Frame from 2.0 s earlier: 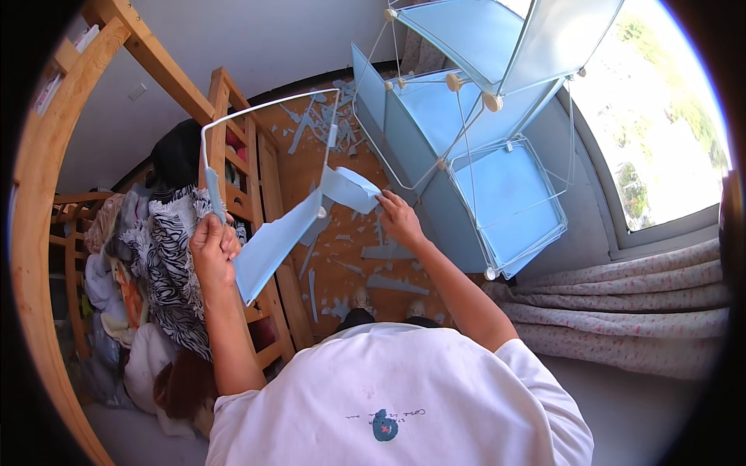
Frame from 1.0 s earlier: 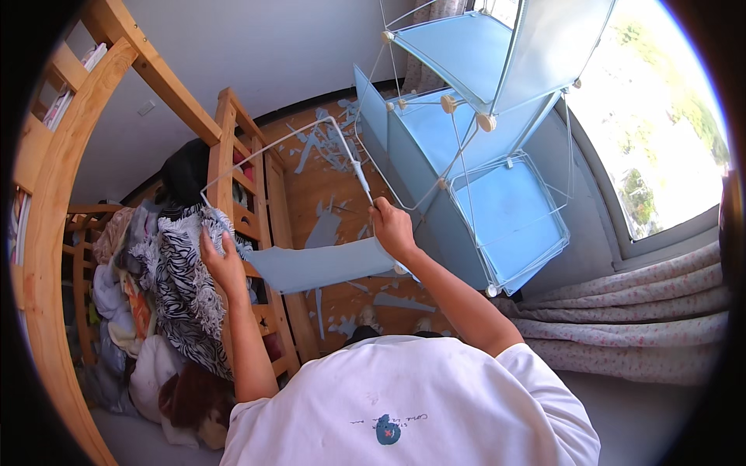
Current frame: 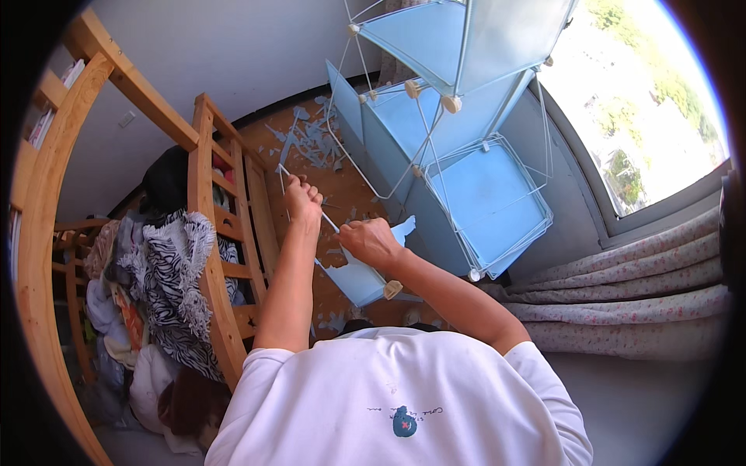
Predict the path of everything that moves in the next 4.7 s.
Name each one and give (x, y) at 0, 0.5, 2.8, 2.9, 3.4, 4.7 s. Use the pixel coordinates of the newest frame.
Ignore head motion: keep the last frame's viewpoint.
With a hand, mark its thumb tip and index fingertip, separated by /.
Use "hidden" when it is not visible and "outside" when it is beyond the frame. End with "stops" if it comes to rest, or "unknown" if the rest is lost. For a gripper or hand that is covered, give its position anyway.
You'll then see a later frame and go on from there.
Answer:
wire frame panel with torn blue plastic: (335, 239) (341, 230) (340, 240) (342, 240) (356, 235) (335, 227)
torn blue plastic strip: (399, 233) (404, 227) (377, 291) (378, 300) (372, 297) (290, 245)
left hand: (291, 173)/(301, 178) (294, 160)/(308, 158) (351, 219)/(356, 221) (353, 222)/(356, 221) (357, 226)/(358, 223) (329, 194)/(342, 197)
right hand: (341, 239)/(351, 241) (356, 235)/(367, 236) (367, 230)/(370, 229) (365, 229)/(368, 227) (368, 229)/(374, 230) (343, 239)/(341, 245)

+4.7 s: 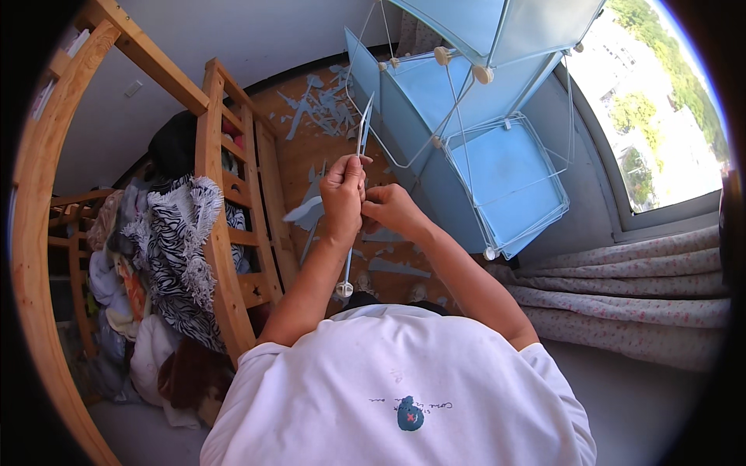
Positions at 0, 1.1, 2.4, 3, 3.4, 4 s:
wire frame panel with torn blue plastic: (356, 192) (350, 182) (333, 182) (345, 194) (350, 182) (327, 190)
torn blue plastic strip: (305, 210) (299, 196) (345, 151) (386, 103) (393, 102) (403, 102)
left hand: (352, 156)/(366, 161) (328, 144)/(346, 151) (305, 159)/(320, 160) (345, 183)/(353, 173) (354, 194)/(358, 183) (363, 193)/(364, 186)
right hand: (363, 206)/(360, 212) (323, 218)/(327, 221) (350, 180)/(341, 173) (382, 143)/(371, 153) unknown

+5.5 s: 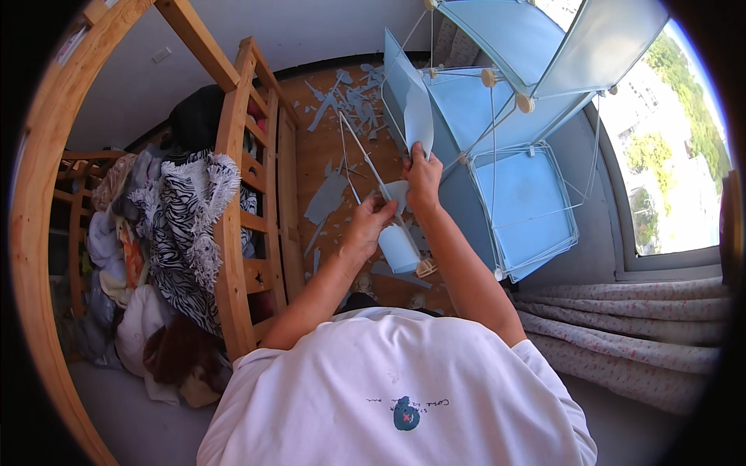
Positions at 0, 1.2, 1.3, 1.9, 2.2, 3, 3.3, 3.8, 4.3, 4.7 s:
wire frame panel with torn blue plastic: (379, 196) (375, 212) (373, 212) (368, 208) (368, 208) (356, 202) (367, 209) (356, 230) (365, 224) (364, 214)
torn blue plastic strip: (417, 116) (366, 96) (382, 102) (409, 162) (420, 166) (418, 177) (425, 155) (476, 153) (465, 221) (450, 248)
left hand: (396, 200)/(394, 202) (380, 194)/(382, 199) (373, 191)/(376, 201) (366, 186)/(375, 192) (369, 199)/(374, 190) (376, 210)/(376, 183) (370, 208)/(374, 183) (373, 211)/(383, 201) (367, 234)/(376, 223) (371, 215)/(375, 202)
right hand: (418, 142)/(407, 151) (385, 134)/(391, 140) (384, 134)/(385, 141) (378, 184)/(376, 204) (374, 188)/(375, 208) (382, 191)/(383, 204) (390, 204)/(389, 185) (392, 206)/(391, 202) (387, 220)/(390, 213) (389, 208)/(397, 209)

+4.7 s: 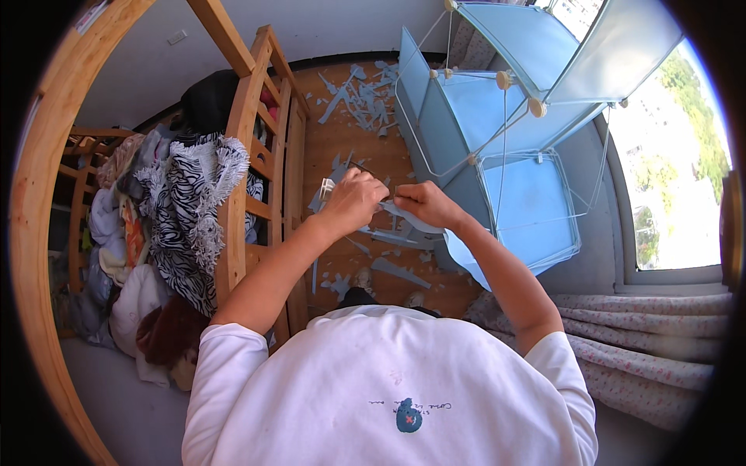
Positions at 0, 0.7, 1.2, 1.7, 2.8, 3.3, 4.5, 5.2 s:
wire frame panel with torn blue plastic: (373, 204) (363, 193) (368, 192) (375, 191) (381, 196) (367, 183) (369, 195) (373, 201)
torn blue plastic strip: (455, 245) (412, 227) (402, 225) (407, 219) (406, 181) (396, 194) (408, 227) (418, 221)
left hand: (379, 206)/(384, 193) (380, 191)/(384, 185) (374, 182)/(375, 188) (374, 169)/(383, 182) (367, 170)/(377, 178) (363, 180)/(366, 186) (370, 181)/(360, 174) (383, 187)/(375, 192)
right hand: (397, 200)/(406, 202) (389, 175)/(390, 190) (385, 168)/(382, 182) (387, 159)/(384, 173) (381, 159)/(391, 162) (371, 178)/(380, 172) (378, 199)/(377, 198) (395, 193)/(397, 190)

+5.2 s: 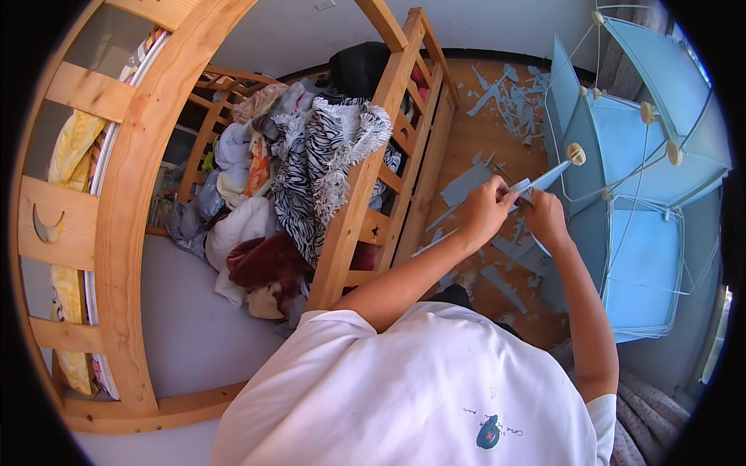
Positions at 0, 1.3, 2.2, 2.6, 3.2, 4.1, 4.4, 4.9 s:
wire frame panel with torn blue plastic: (501, 204) (569, 226) (517, 220) (512, 210) (503, 207) (488, 210) (493, 197) (482, 199)
torn blue plastic strip: (537, 239) (556, 320) hidden hidden hidden hidden hidden hidden
left hand: (515, 192)/(506, 196) (536, 175)/(542, 186) (479, 223)/(485, 211) (469, 216)/(476, 219) (481, 206)/(479, 211) (492, 210)/(496, 213) (499, 216)/(501, 219) (506, 216)/(514, 215)
right hand: (524, 203)/(527, 201) (545, 248)/(552, 226) (496, 217)/(486, 219) (503, 204)/(489, 212) (491, 208)/(484, 213) (508, 232)/(502, 229) (517, 230)/(515, 234) (524, 226)/(522, 235)

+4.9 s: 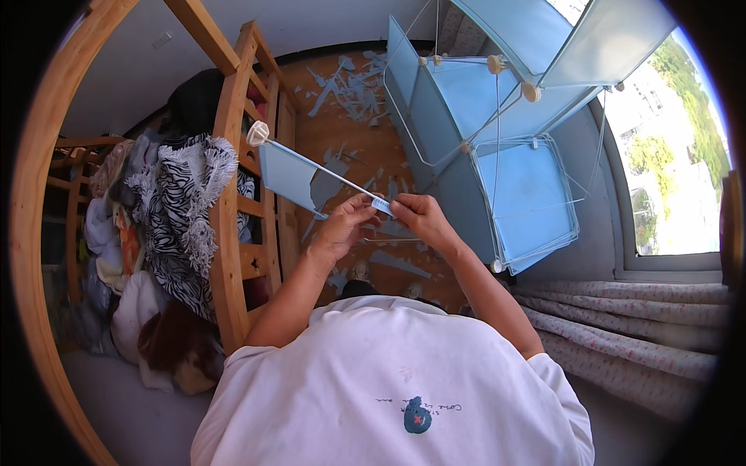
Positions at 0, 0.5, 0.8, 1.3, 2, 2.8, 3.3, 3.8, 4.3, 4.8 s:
wire frame panel with torn blue plastic: (344, 198) (352, 202) (358, 199) (374, 197) (377, 210) (392, 205) (390, 163) (375, 155) (438, 208) (551, 249)
left hand: (373, 205)/(380, 201) (365, 190)/(373, 195) (330, 176)/(331, 177) (324, 159)/(317, 155) (319, 159)/(326, 164) (342, 135)/(331, 161) (284, 78)/(286, 89) (245, 72)/(261, 83) (333, 95)/(336, 102) (526, 120)/(513, 132)
right hand: (394, 208)/(395, 216) (402, 220)/(399, 214) (421, 213)/(418, 211) (451, 191)/(449, 184) (366, 166)/(365, 180) (367, 167)/(374, 180) (394, 250)/(395, 237) (403, 241)/(409, 237) (422, 254)/(428, 261) (558, 330)/(575, 326)

